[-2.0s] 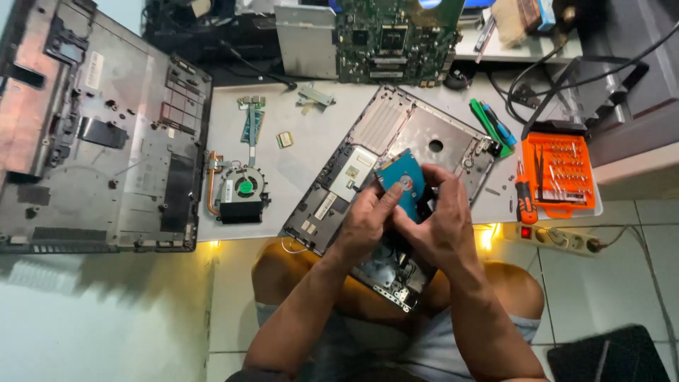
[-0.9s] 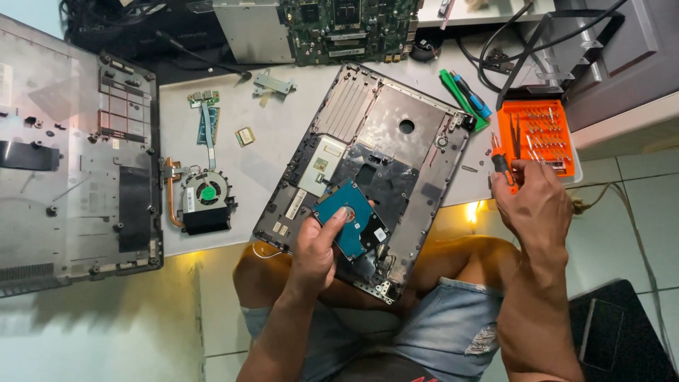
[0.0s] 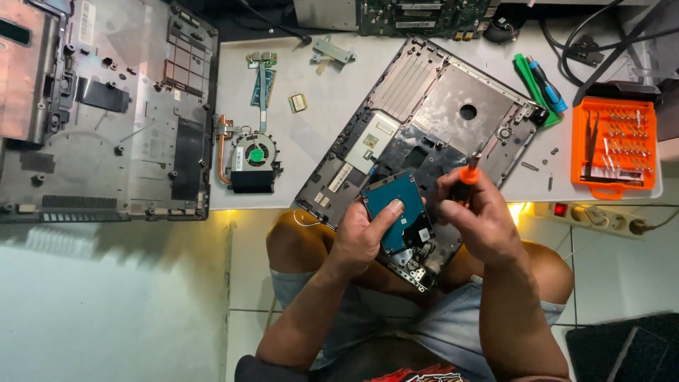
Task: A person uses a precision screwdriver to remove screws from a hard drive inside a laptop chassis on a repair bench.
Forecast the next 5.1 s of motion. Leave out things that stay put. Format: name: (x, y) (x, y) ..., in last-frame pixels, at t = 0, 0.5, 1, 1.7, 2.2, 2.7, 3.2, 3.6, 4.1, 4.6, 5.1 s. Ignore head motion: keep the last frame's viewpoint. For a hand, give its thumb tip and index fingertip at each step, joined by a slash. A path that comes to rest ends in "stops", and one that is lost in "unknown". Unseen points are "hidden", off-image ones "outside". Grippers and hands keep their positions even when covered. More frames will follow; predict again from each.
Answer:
blue 2.5-inch hard drive: (398, 212) (403, 217) (401, 218) (399, 227) (398, 219) (405, 223) (414, 203) (358, 176) (343, 172) (373, 167) (387, 182)
orange and black screwdriver: (464, 185) (443, 182) (443, 185) (456, 198) (460, 210) (470, 216) (494, 210) (540, 192) (542, 215) (557, 202) (526, 212)
metal screwdriver bit: (477, 155) (447, 145) (448, 156) (461, 159) (471, 174) (483, 183) (507, 171) (570, 148) (573, 178) (568, 176) (535, 180)
left hand: (411, 208)/(410, 201) (404, 219)/(406, 202) (411, 210)/(410, 204) (399, 210)/(407, 215) (392, 217)/(395, 215) (395, 246)/(405, 216) (418, 241)/(422, 168) (344, 190)/(364, 149) (322, 176)/(359, 157) (354, 156)/(384, 146) (356, 163)/(408, 163)
right hand: (445, 208)/(445, 182) (421, 199)/(423, 183) (422, 202)/(421, 186) (452, 194)/(430, 194) (443, 231)/(437, 213) (448, 234)/(441, 215) (467, 229)/(459, 207) (551, 194)/(547, 171) (558, 215)/(553, 196) (545, 206)/(542, 197) (528, 210)/(520, 196)

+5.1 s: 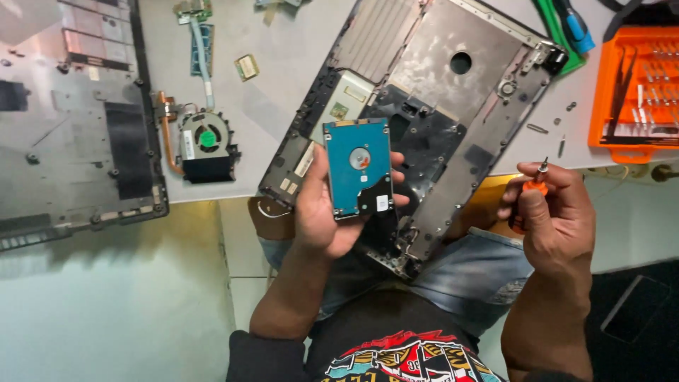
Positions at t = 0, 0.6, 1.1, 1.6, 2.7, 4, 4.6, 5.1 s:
blue 2.5-inch hard drive: (359, 168) (330, 197) (340, 206) (364, 208) (374, 242) (351, 215) (361, 218) (362, 231)
orange and black screwdriver: (528, 199) (499, 217) (495, 222) (454, 220) (418, 204) (395, 177) (409, 187) (408, 205)
metal screwdriver bit: (537, 128) (537, 128) (537, 128) (537, 128) (537, 128) hidden hidden (438, 191)
metal screwdriver bit: (545, 161) (489, 191) (479, 206) (506, 188) (444, 187) hidden hidden (528, 147)
left hand: (317, 147)/(385, 140) (289, 182)/(352, 166) (301, 192)/(364, 180) (347, 228)/(400, 189) (363, 247)/(392, 243) (336, 222)/(383, 181) (349, 249)/(344, 227) (343, 251)/(342, 238)
right hand: (531, 191)/(524, 170) (469, 215)/(482, 196) (468, 220)/(472, 210) (477, 203)/(461, 194) (462, 177)/(442, 178) (526, 129)/(544, 130) (484, 176)/(491, 161) (456, 195)/(441, 189)

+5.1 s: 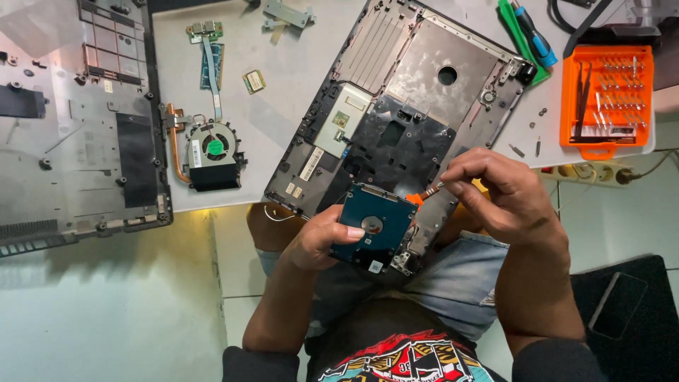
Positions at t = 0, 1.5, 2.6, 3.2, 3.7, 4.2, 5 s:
blue 2.5-inch hard drive: (372, 228) (391, 229) (359, 216) (404, 211) (411, 210) stops
orange and black screwdriver: (415, 199) (445, 216) (518, 216) (532, 199) (523, 198) (524, 199) (527, 206)
metal screwdriver bit: (440, 185) hidden (457, 200) stops
left hand: (356, 251)/(356, 234) (374, 255)/(374, 238) (346, 227)/(390, 200) (405, 235)/(432, 204) (412, 230)/(439, 200) (415, 226)/(442, 198) (416, 218)/(440, 197)
right hand: (457, 185)/(443, 181) (472, 200)/(470, 184) (464, 215)/(483, 198) (509, 210)/(502, 190) (496, 205)/(488, 189) (492, 207)/(486, 190) (492, 209)/(494, 193)

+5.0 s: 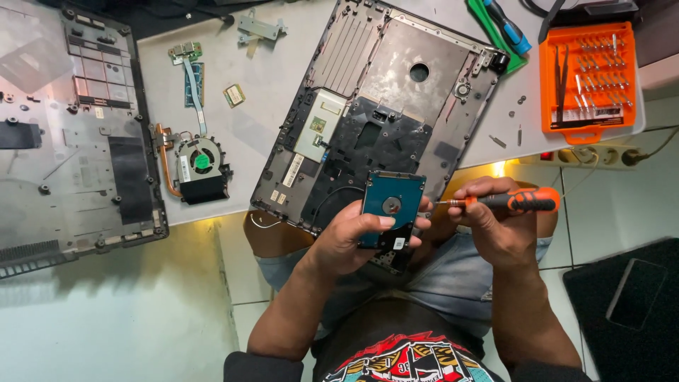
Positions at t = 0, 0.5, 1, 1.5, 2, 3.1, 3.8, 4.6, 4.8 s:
blue 2.5-inch hard drive: (390, 210) (388, 209) (390, 212) (374, 216) (377, 218) (357, 221) (365, 288) (367, 290) (360, 288)
orange and black screwdriver: (509, 201) (505, 207) (514, 199) (528, 199) (514, 228) (494, 253) (476, 260) stops
metal screwdriver bit: (441, 203) (435, 203) (444, 195) (452, 196) (435, 212) (413, 223) (391, 233) (394, 242) (390, 242)
left hand: (392, 221)/(418, 198) (388, 219)/(416, 195) (393, 219)/(416, 202) (379, 229)/(404, 201) (383, 238)/(407, 199) (339, 203)/(346, 187) (377, 236)/(389, 226) (380, 241)/(390, 232) (377, 239)/(387, 234)
right hand: (475, 206)/(477, 190) (470, 211)/(473, 195) (481, 202)/(482, 188) (495, 204)/(494, 188) (468, 234)/(478, 210) (450, 254)/(464, 230) (433, 264)/(444, 240) (430, 269)/(439, 245) (428, 272)/(437, 247)

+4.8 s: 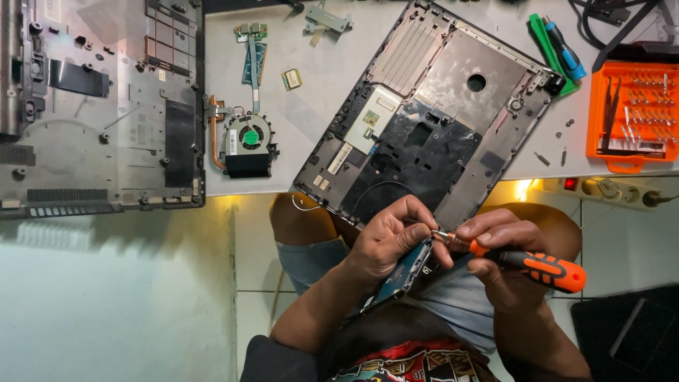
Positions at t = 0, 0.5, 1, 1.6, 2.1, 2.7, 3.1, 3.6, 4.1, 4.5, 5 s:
blue 2.5-inch hard drive: (401, 276) (395, 274) (404, 271) (410, 271) (406, 240) (410, 231) (412, 242) (413, 235) stops
orange and black screwdriver: (524, 262) (521, 263) (515, 259) (512, 242) (556, 231) (555, 243) (547, 229) (535, 204) (495, 239) (483, 238) (483, 236)
metal screwdriver bit: (438, 233) (434, 235) (433, 227) (433, 219) (473, 202) (466, 216) (453, 219) (447, 218) (409, 224) (399, 223) (400, 223)
left hand: (424, 229)/(432, 228) (428, 229)/(432, 230) (429, 220)/(433, 221) (425, 218)/(434, 195) (398, 222)/(405, 201) (402, 235)/(407, 200) (364, 191)/(437, 191) (371, 188)/(441, 194) (380, 198)/(437, 191) (382, 202)/(432, 189) (384, 203)/(431, 186)
right hand: (475, 266)/(487, 243) (470, 267)/(482, 244) (459, 262)/(475, 237) (460, 251)/(484, 224) (527, 237)/(534, 211) (516, 246)/(537, 225) (510, 233)/(566, 197) (518, 214)/(589, 167) (478, 228)/(547, 226) (459, 240)/(530, 229) (460, 243)/(534, 223)

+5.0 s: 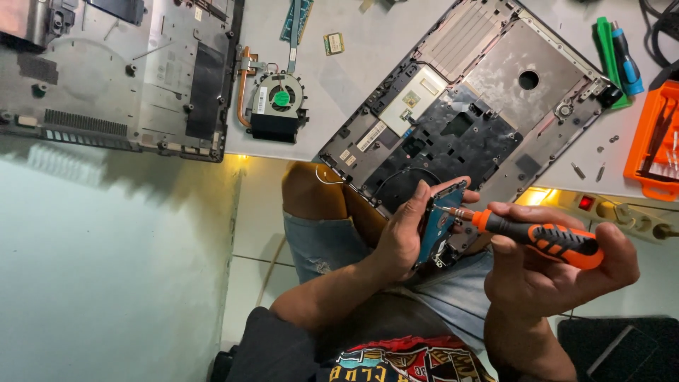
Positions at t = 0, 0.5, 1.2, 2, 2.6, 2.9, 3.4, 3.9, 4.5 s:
blue 2.5-inch hard drive: (439, 223) (439, 222) (441, 228) (459, 220) (462, 219) (462, 219) (463, 216) (459, 231) (463, 219)
orange and black screwdriver: (533, 233) (534, 234) (542, 212) (541, 210) (543, 216) (542, 218) (539, 229) (549, 221) (542, 212)
metal screwdriver bit: (441, 208) (442, 209) (450, 211) (458, 203) (458, 202) (457, 203) (454, 205) (464, 209) (463, 205)
left hand: (419, 187)/(464, 178) (419, 187)/(464, 177) (416, 184)/(468, 178) (457, 212)/(470, 192) (448, 212)/(473, 189) (448, 211)/(472, 189) (447, 212)/(471, 182) (445, 214)/(472, 197) (444, 215)/(461, 180)
right hand: (503, 238)/(597, 227) (504, 238)/(597, 224) (522, 219)/(598, 191) (525, 215)/(608, 192) (527, 219)/(615, 206) (524, 223)/(614, 213) (518, 227)/(607, 223) (533, 223)/(615, 205) (542, 221)/(593, 191)

